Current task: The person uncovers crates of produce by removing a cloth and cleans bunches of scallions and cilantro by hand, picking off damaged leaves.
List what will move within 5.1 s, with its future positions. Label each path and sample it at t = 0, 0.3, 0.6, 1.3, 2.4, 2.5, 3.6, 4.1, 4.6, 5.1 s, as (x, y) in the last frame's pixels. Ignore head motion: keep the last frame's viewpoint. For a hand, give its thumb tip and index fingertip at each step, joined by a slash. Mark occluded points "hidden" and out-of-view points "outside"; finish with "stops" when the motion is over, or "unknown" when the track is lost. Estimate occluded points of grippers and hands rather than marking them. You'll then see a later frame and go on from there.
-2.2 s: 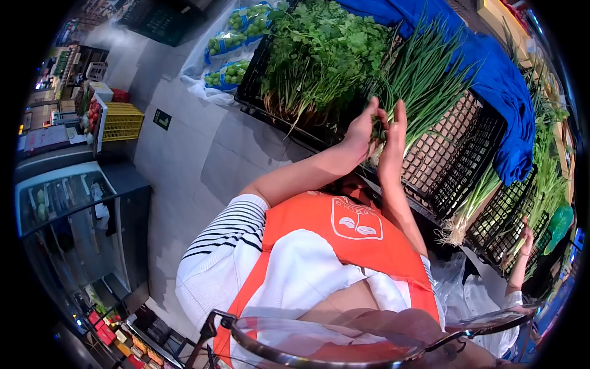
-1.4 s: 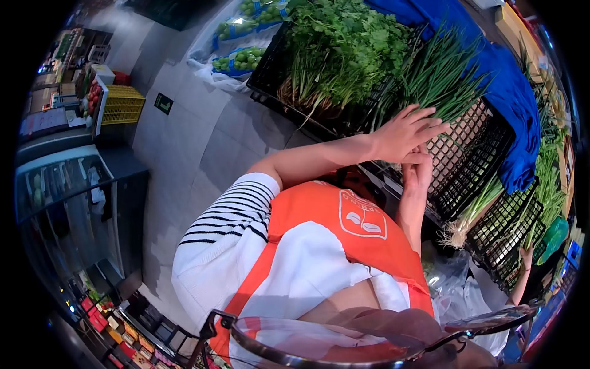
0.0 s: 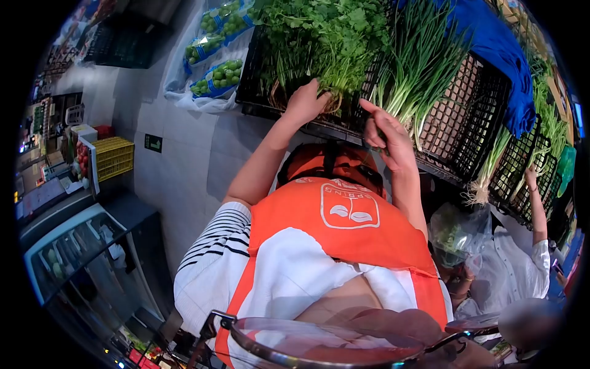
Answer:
small cilantro bunch with roots: (337, 66) (334, 69) (336, 74) (344, 76) (322, 32) (314, 38) (315, 52) (320, 58) (327, 60) (328, 65)
green leaf scraps: hidden (359, 147) (356, 138) hidden (398, 155) (396, 155) hidden hidden hidden hidden
left hand: (330, 96)/(319, 90) (327, 90)/(320, 81) (332, 100)/(326, 89) (331, 100)/(329, 95) (305, 44)/(316, 43) (303, 62)/(307, 60) (305, 73)/(311, 71) (317, 77)/(323, 80) (322, 82)/(330, 84) (327, 81)/(340, 82)
right hand: (380, 113)/(363, 103) (360, 111)/(348, 102) (352, 96)/(348, 97) (332, 123)/(336, 114) (421, 142)/(418, 141) (416, 143)/(414, 140) (319, 70)/(329, 80) (331, 79)/(341, 66) (330, 97)/(336, 89) (323, 121)/(331, 117)

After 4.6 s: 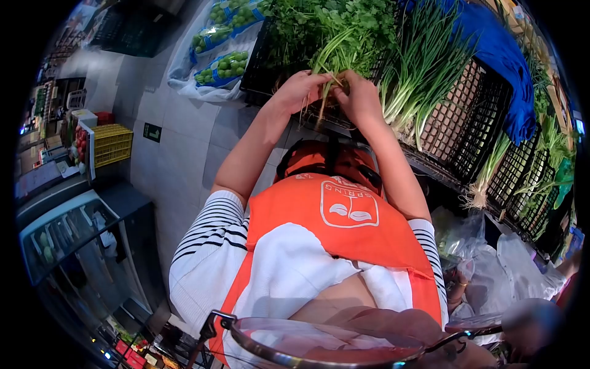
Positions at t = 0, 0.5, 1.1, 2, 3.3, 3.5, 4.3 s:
small cilantro bunch with roots: (335, 53) (336, 56) (339, 58) (308, 14) (302, 35) (305, 41) (312, 44)
left hand: (328, 73)/(336, 76) (333, 72)/(346, 75) (323, 58)/(350, 68) (304, 9)/(320, 19) (301, 50)/(304, 54) (308, 57)/(313, 62) (311, 66)/(316, 69)
right hand: (335, 88)/(342, 81) (327, 110)/(335, 107) (375, 87)/(366, 82) (339, 68)/(334, 62) (318, 67)/(317, 70) (324, 69)/(327, 75) (319, 74)/(320, 75)

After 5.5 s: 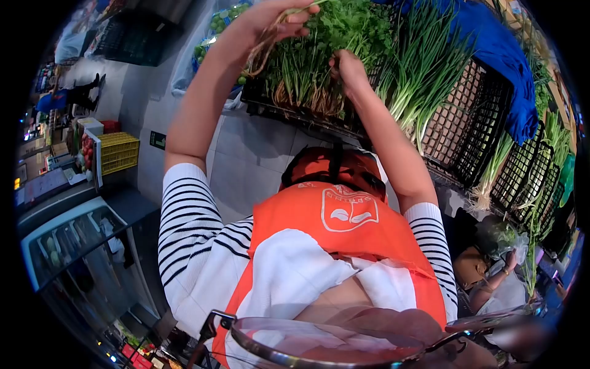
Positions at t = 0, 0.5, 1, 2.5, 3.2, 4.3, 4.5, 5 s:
small cilantro bunch with roots: (300, 13) (287, 4) outside (458, 149) (451, 161) stops
large cilantro bunch with roots: hidden hidden hidden hidden (343, 67) (336, 58) (337, 53) (357, 69)
green leaf scraps: hidden hidden (438, 160) (460, 199) (379, 161) hidden hidden (351, 158)

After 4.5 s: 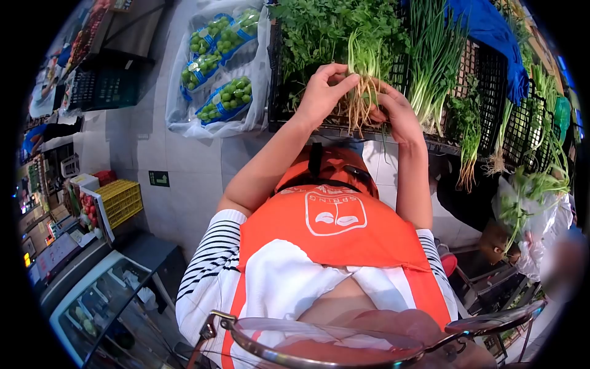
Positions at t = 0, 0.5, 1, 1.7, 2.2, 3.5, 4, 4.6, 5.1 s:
large cilantro bunch with roots: (367, 59) (383, 72) (378, 75) (368, 74) (359, 72) (367, 72) (366, 79) (371, 82) (372, 90)
green leaf scraps: hidden (399, 160) (398, 157) (404, 135) hidden hidden hidden hidden hidden
left hand: (354, 78)/(349, 71) (379, 126)/(382, 110) (351, 101)/(344, 96) (371, 94)/(377, 87) (353, 97)/(361, 91) (351, 92)/(349, 88) (364, 107)/(359, 90) (362, 127)/(356, 85) (329, 80)/(353, 93)
right hand: (376, 95)/(365, 81) (396, 129)/(387, 117) (395, 127)/(387, 114) (403, 125)/(392, 118) (364, 102)/(366, 102) (391, 99)/(387, 101) (369, 107)/(366, 106) (355, 102)/(352, 109) (360, 124)/(358, 128)

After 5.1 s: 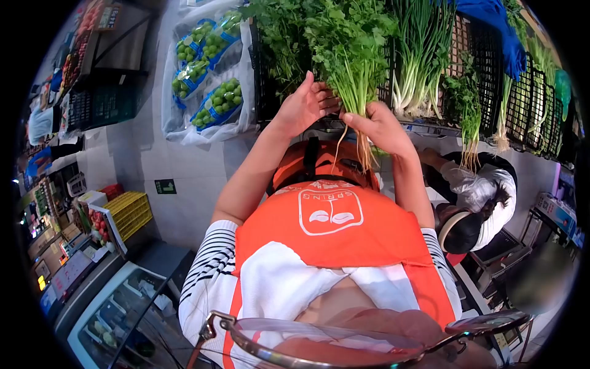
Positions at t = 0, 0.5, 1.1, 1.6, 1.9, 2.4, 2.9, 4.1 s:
large cilantro bunch with roots: (355, 78) (438, 15) (463, 22) (318, 80) (318, 81) (321, 83) (323, 84) (318, 82)
left hand: (309, 74)/(337, 83) (369, 90)/(378, 63) (267, 42)/(308, 45) (317, 91)/(332, 77) (319, 96)/(335, 86) (307, 83)/(331, 80) (313, 87)/(337, 86) (310, 81)/(337, 80)
right hand: (345, 116)/(345, 120) outside outside (335, 109)/(332, 109) (345, 99)/(349, 95) (358, 108)/(361, 106) (340, 111)/(350, 107) (373, 116)/(372, 116)

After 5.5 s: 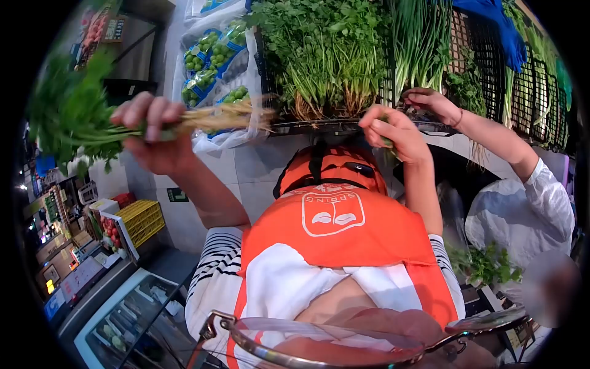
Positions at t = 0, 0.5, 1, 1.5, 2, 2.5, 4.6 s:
large cilantro bunch with roots: (124, 127) (207, 100) (207, 104) (208, 102) (215, 99) (222, 95) (285, 64)
few cilantro sprigs: (361, 65) (361, 65) (355, 57) (360, 61) (383, 43) outside outside
left hand: (128, 150)/(118, 124) (207, 93)/(216, 72) (214, 97)/(223, 77) (216, 94)/(226, 75) unknown
right hand: (374, 124)/(364, 126) (346, 88)/(354, 87) (338, 79)/(353, 81) (362, 73)/(365, 78) (390, 54)/(384, 57) outside outside

